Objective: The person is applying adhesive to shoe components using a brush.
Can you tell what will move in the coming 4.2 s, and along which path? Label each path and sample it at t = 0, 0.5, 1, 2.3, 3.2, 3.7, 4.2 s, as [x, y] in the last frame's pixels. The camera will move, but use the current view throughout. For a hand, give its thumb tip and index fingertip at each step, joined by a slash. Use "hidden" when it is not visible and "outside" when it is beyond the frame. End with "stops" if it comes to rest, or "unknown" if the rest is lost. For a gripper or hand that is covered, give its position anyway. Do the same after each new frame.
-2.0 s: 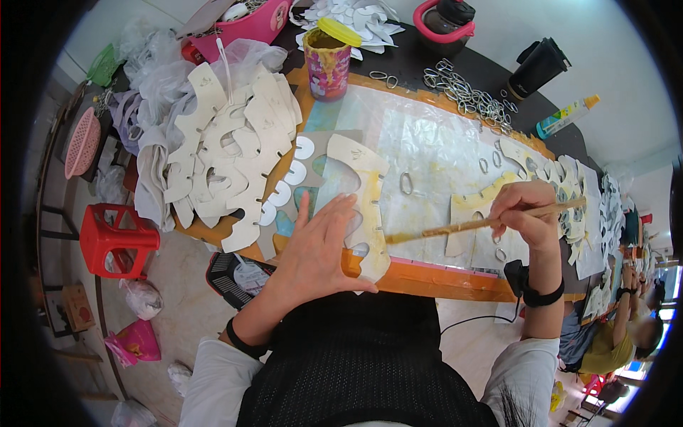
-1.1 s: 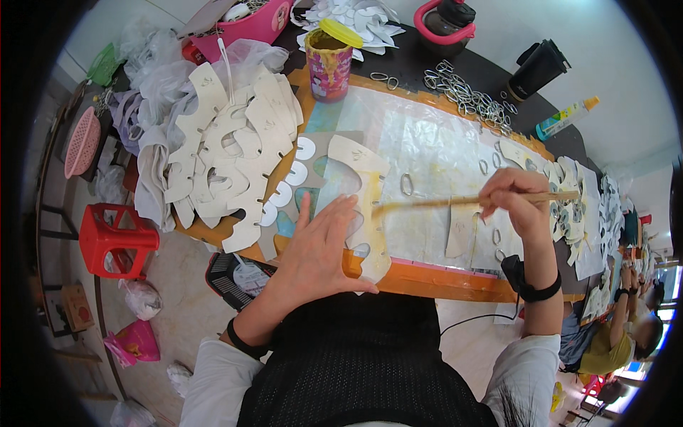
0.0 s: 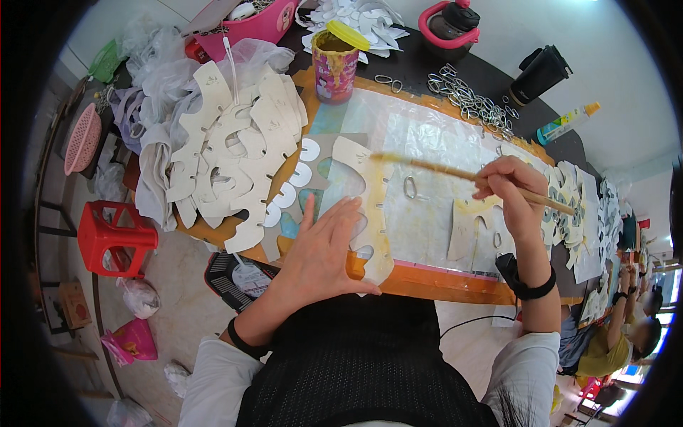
wooden glue brush: [475, 177] [494, 162] [466, 43] [482, 189] [469, 199] [480, 194] [479, 193]
right hand: [495, 179]/[484, 179] [526, 160]/[516, 161] [423, 28]/[428, 28] [510, 191]/[504, 182] [484, 204]/[479, 198] [495, 197]/[491, 191] [500, 198]/[496, 193]

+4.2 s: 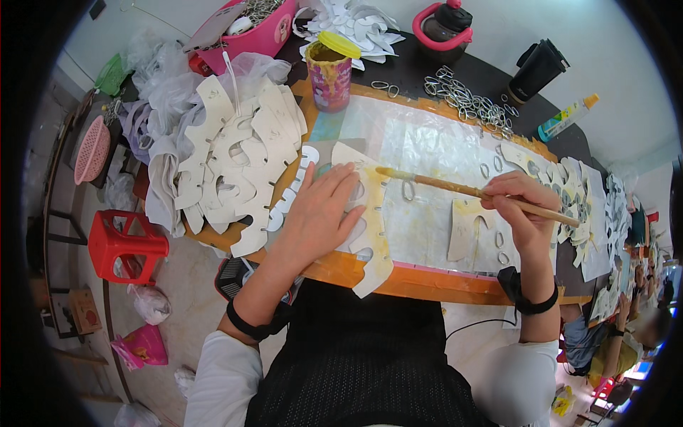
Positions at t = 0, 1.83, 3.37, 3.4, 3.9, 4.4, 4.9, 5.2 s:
wooden glue brush: [478, 193] [470, 219] [470, 219] [474, 225] [477, 207] [475, 214] [482, 244] [486, 244]
right hand: [500, 198]/[495, 192] [503, 209]/[492, 206] [509, 212]/[492, 211] [508, 214]/[491, 213] [514, 201]/[498, 201] [515, 204]/[499, 203] [518, 232]/[502, 231] [515, 238]/[499, 235]

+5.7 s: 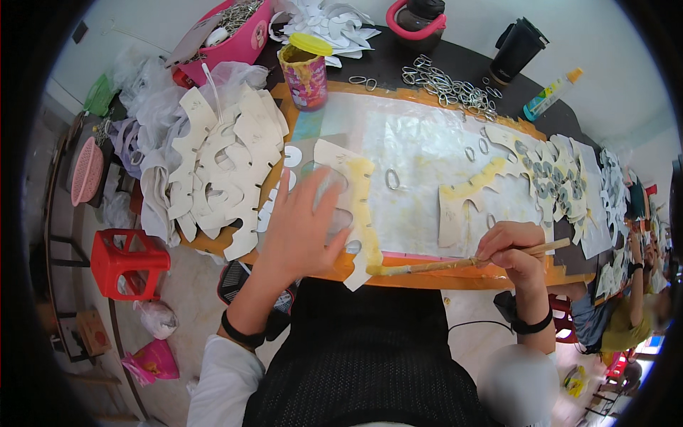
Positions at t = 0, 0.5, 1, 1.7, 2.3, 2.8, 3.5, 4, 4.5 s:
wooden glue brush: [470, 263] [470, 248] [464, 272] [467, 265] [478, 231] [495, 221] [520, 208] [494, 97] [349, 30]
scalloped shoe eyelet panel: [361, 210] [356, 203] [354, 203] [352, 202] [347, 191] [439, 112] [469, 129] stops
left hand: [348, 231]/[343, 185] [357, 284]/[357, 272] [353, 283]/[354, 274] [344, 277]/[346, 271] [327, 232]/[324, 222] [454, 76]/[449, 72] [329, 129]/[327, 102] [292, 210]/[282, 180] [282, 195]/[285, 175]
right hand: [505, 257]/[488, 254] [513, 247]/[495, 240] [503, 264]/[487, 261] [514, 268]/[498, 259] [520, 254]/[510, 240] [526, 255]/[521, 244] [566, 246]/[552, 242] [548, 103]/[536, 93] [314, 31]/[330, 40]

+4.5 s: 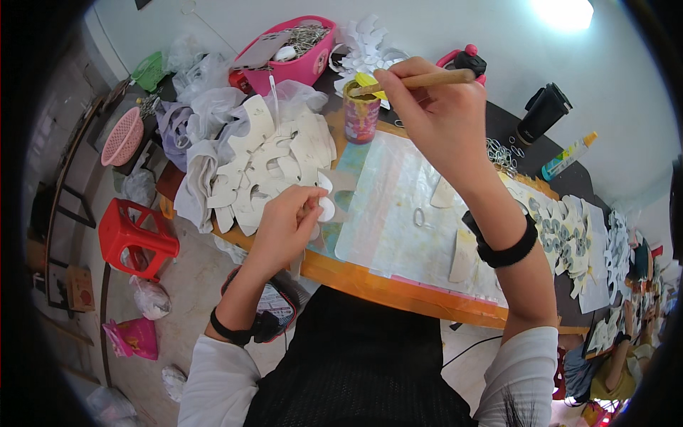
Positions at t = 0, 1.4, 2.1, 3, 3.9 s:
wooden glue brush: [411, 82] [517, 229] [447, 267] [415, 284] [408, 290]
scalloped shoe eyelet panel: [326, 210] [371, 229] [385, 232] stops
left hand: [317, 210]/[324, 193] [361, 225]/[359, 204] [385, 285]/[378, 249] [384, 278]/[385, 258] [385, 282]/[382, 265]
right hand: [384, 77]/[393, 87] [573, 260]/[559, 244] [462, 283]/[459, 275] [420, 317]/[420, 301] [419, 337]/[410, 322]

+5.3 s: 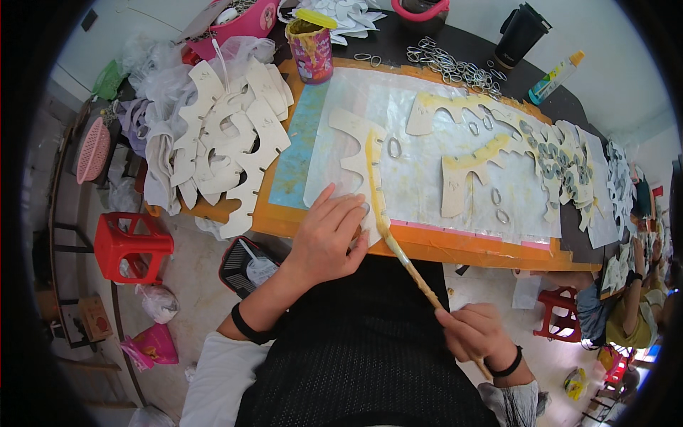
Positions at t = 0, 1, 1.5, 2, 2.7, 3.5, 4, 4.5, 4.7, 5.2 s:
wooden glue brush: [431, 297] [478, 180] [485, 187] [485, 199] [481, 221] [485, 235] [491, 226] [485, 213] [478, 220] [483, 214]
left hand: [364, 230]/[366, 210] [369, 237]/[371, 215] [369, 240]/[372, 217] [368, 241]/[372, 216] [373, 258]/[369, 234] [364, 257]/[366, 247] [363, 258]/[366, 249] [357, 260]/[360, 250] [353, 261]/[357, 250] [360, 261]/[359, 251]
right hand: [456, 321]/[441, 307] [516, 172]/[499, 166] [524, 176]/[504, 177] [517, 182]/[498, 185] [517, 205]/[498, 208] [524, 214]/[511, 227] [532, 207]/[517, 220] [538, 199]/[522, 204] [517, 197]/[505, 201] [515, 194]/[503, 200]

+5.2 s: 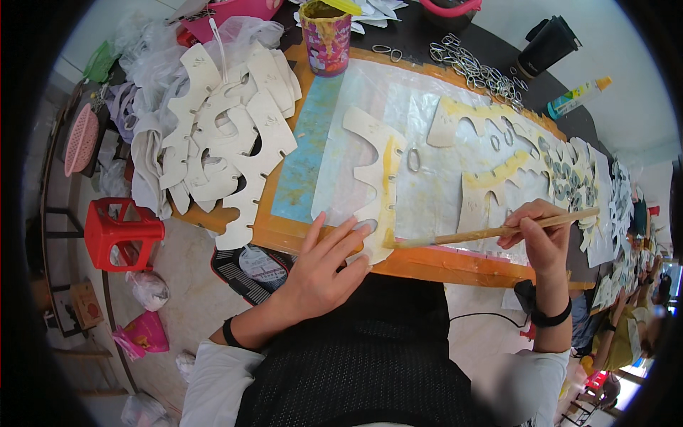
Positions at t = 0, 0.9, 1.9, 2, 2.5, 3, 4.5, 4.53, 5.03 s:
wooden glue brush: [493, 232] [493, 234] [490, 224] [490, 207] [490, 211] [491, 209] [482, 202] [482, 202] [489, 194]
scalloped shoe eyelet panel: [383, 185] [382, 184] [384, 184] [383, 183] [384, 183] hidden [383, 202] [383, 202] [387, 214]
left hand: [362, 268]/[363, 259] [363, 267]/[359, 261] [367, 265]/[366, 248] stops
right hand: [527, 216]/[514, 219] [526, 216]/[513, 220] [519, 223]/[511, 215] [517, 212]/[510, 204] [520, 210]/[509, 204] [522, 208]/[511, 204] [505, 207]/[495, 203] [505, 207]/[495, 204] [510, 207]/[502, 201]

